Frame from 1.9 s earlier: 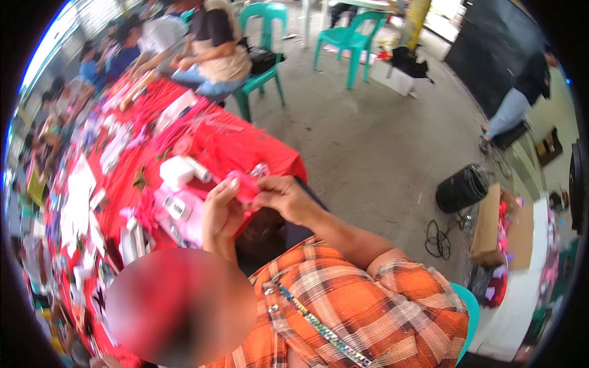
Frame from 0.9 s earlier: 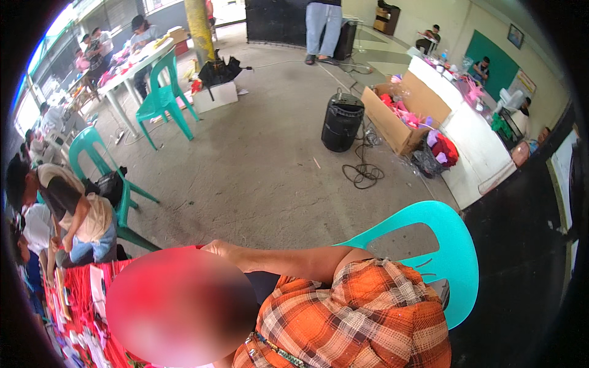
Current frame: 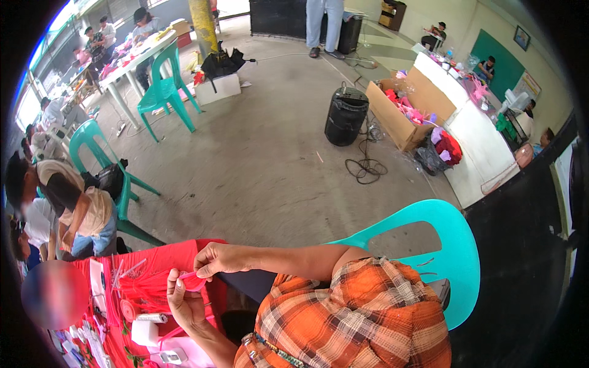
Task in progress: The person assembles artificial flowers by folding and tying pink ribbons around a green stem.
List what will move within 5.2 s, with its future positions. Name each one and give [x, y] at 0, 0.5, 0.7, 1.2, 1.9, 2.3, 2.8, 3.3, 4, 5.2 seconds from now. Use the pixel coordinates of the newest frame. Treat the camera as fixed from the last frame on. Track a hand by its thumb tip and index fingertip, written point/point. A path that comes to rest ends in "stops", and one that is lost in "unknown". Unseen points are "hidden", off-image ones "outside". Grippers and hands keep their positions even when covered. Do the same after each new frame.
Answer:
pink pipe-cleaner petal: [191, 281] [168, 316] [178, 343] [186, 366] [189, 366] [190, 367] outside outside hidden hidden
left hand: [179, 282]/[175, 270] [154, 333]/[163, 317] [162, 354]/[170, 343] outside outside/[176, 367] outside/[181, 367] outside outside outside [255, 328]/[252, 328]
right hand: [199, 277]/[202, 280] [178, 309]/[175, 310] [183, 337]/[182, 339] [192, 358]/[189, 360] [194, 361]/[194, 363] [199, 365]/[200, 365] [184, 366]/[154, 358] unknown

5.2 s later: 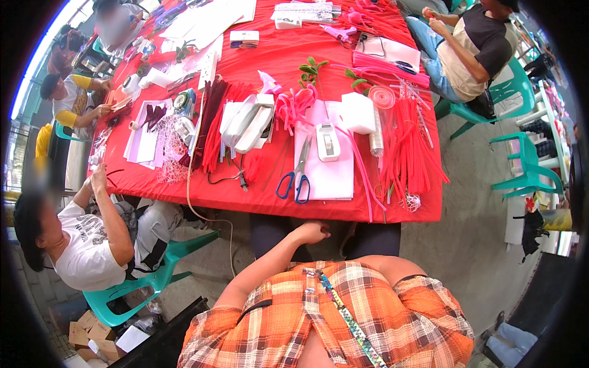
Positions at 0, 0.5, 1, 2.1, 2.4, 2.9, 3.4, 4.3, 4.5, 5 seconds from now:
folded red pipe cleaner: hidden hidden hidden hidden hidden [322, 193] [325, 200] [326, 203] stops
left hand: [329, 236]/[326, 228] [332, 230]/[331, 221] [324, 232]/[322, 223] [261, 165]/[254, 166] [260, 162]/[256, 160] [320, 200]/[325, 194] [315, 197]/[310, 185] [324, 203]/[325, 203] stops
right hand: [317, 255]/[316, 252] [316, 250]/[316, 246] [339, 225]/[338, 223] [352, 200]/[355, 199] [355, 200]/[359, 198] [334, 188]/[333, 182] [333, 202]/[332, 196] [332, 206]/[329, 204] stops

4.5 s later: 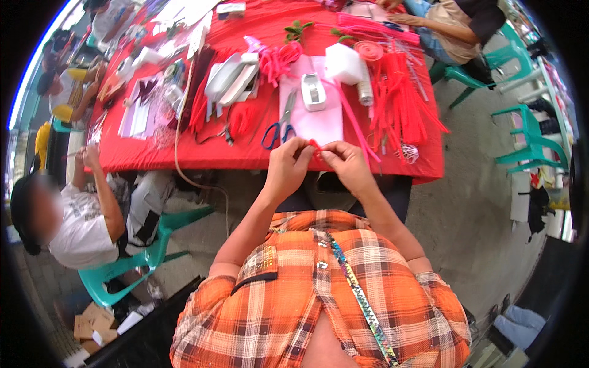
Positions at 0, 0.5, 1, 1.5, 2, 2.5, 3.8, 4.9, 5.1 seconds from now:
folded red pipe cleaner: [316, 149] [312, 153] [314, 152] [312, 155] [313, 155] [311, 154] [324, 159] [317, 145] [310, 130]
left hand: [309, 149]/[306, 150] [308, 153]/[310, 149] [308, 151]/[311, 148] [309, 153]/[311, 150] [308, 153]/[310, 153] [305, 150]/[306, 146] [245, 120]/[241, 125] [231, 118]/[233, 114] [245, 127]/[249, 124]
right hand: [320, 154]/[317, 152] [317, 158]/[315, 154] [312, 157]/[311, 156] [312, 157]/[306, 159] [314, 156]/[305, 159] [315, 157]/[308, 162] [322, 157]/[318, 160] [317, 148]/[314, 151] [309, 138]/[310, 135]

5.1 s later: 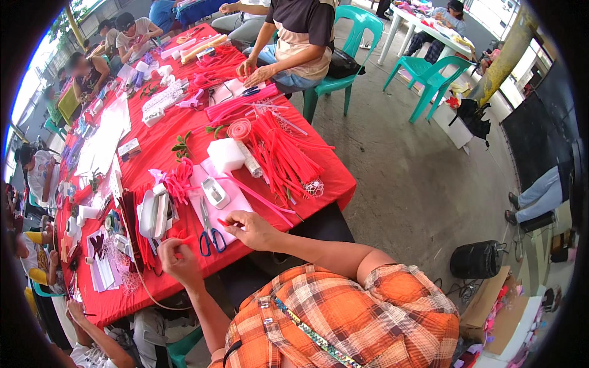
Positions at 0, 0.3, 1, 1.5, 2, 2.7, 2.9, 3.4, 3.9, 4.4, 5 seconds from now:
folded red pipe cleaner: [225, 224] [219, 227] [239, 220] [238, 222] [239, 226] [242, 220] [242, 223] [244, 229] [240, 233] stops
folded red pipe cleaner: [184, 241] [213, 228] [229, 229] [228, 230] [232, 231] [245, 211] [248, 215] [252, 219] [241, 225] [242, 234] [242, 232]
left hand: [180, 245]/[180, 242] [211, 231]/[210, 226] [226, 230]/[223, 217] [220, 228]/[219, 221] [223, 226]/[226, 231] [226, 214]/[229, 210] [228, 220]/[229, 217] [234, 226]/[236, 223] [229, 230]/[228, 231] [235, 234]/[232, 236] [236, 234]/[234, 234]
right hand: [227, 230]/[227, 227] [220, 237]/[220, 233] [240, 230]/[241, 227] [239, 232]/[240, 228] [244, 228]/[242, 225] [241, 216]/[239, 218] [240, 219]/[237, 221] [247, 222]/[246, 225] [246, 227]/[238, 224] [244, 235]/[245, 234] [241, 234]/[240, 241]

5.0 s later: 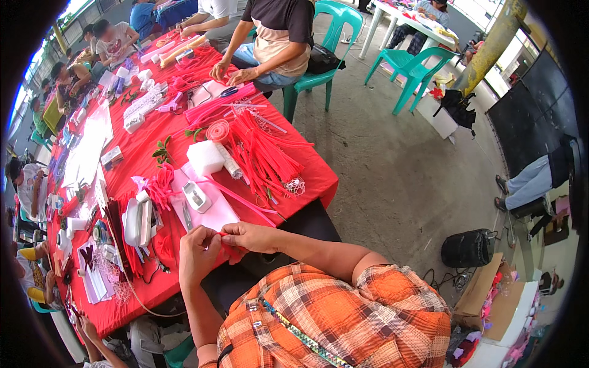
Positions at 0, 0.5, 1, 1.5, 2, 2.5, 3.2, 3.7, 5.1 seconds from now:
folded red pipe cleaner: [224, 239] [219, 237] [214, 235] [216, 236] [221, 228] [217, 235] [212, 230] [215, 232] [221, 234]
folded red pipe cleaner: [223, 236] [218, 234] [213, 233] [216, 233] [220, 227] [214, 233] [209, 228] [213, 230] [219, 233]
folded red pipe cleaner: hidden hidden hidden hidden hidden [168, 240] [191, 238] [205, 234] [208, 226]
left hand: [217, 238]/[215, 239] [213, 228]/[215, 234] [209, 232]/[211, 237] [208, 229]/[212, 239] [160, 240]/[163, 242] [170, 246]/[166, 246] [183, 233]/[186, 236] [205, 235]/[206, 236] [198, 226]/[201, 226]
right hand: [222, 237]/[222, 245] [220, 236]/[220, 240] [217, 237]/[218, 243] [218, 238]/[217, 242] [220, 233]/[222, 242] [216, 236]/[222, 246] [212, 232]/[208, 237] [217, 232]/[218, 244] [223, 237]/[225, 246]

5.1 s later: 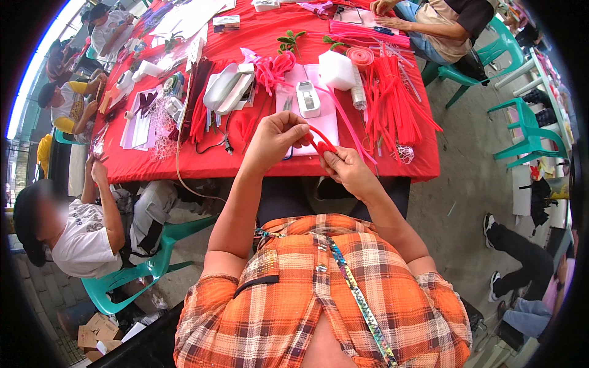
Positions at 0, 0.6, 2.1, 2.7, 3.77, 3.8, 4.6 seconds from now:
folded red pipe cleaner: [324, 149] [326, 153] [321, 150] [321, 156] [319, 161] [319, 161] [324, 164]
folded red pipe cleaner: [322, 146] [324, 150] [319, 148] [320, 154] [318, 159] [318, 159] [323, 162]
folded red pipe cleaner: [318, 133] [319, 140] [322, 141] [335, 146] [331, 152] stops
left hand: [308, 127]/[309, 129] [312, 134]/[310, 136] [304, 133]/[305, 133] [313, 144]/[312, 145] [310, 154]/[308, 150] [310, 155]/[308, 150] [314, 160]/[313, 156]
right hand: [324, 153]/[319, 163] [326, 157]/[324, 169] [321, 152]/[314, 150] [325, 155]/[322, 157] [323, 162]/[323, 161] [323, 162]/[323, 161] [326, 163]/[327, 167]

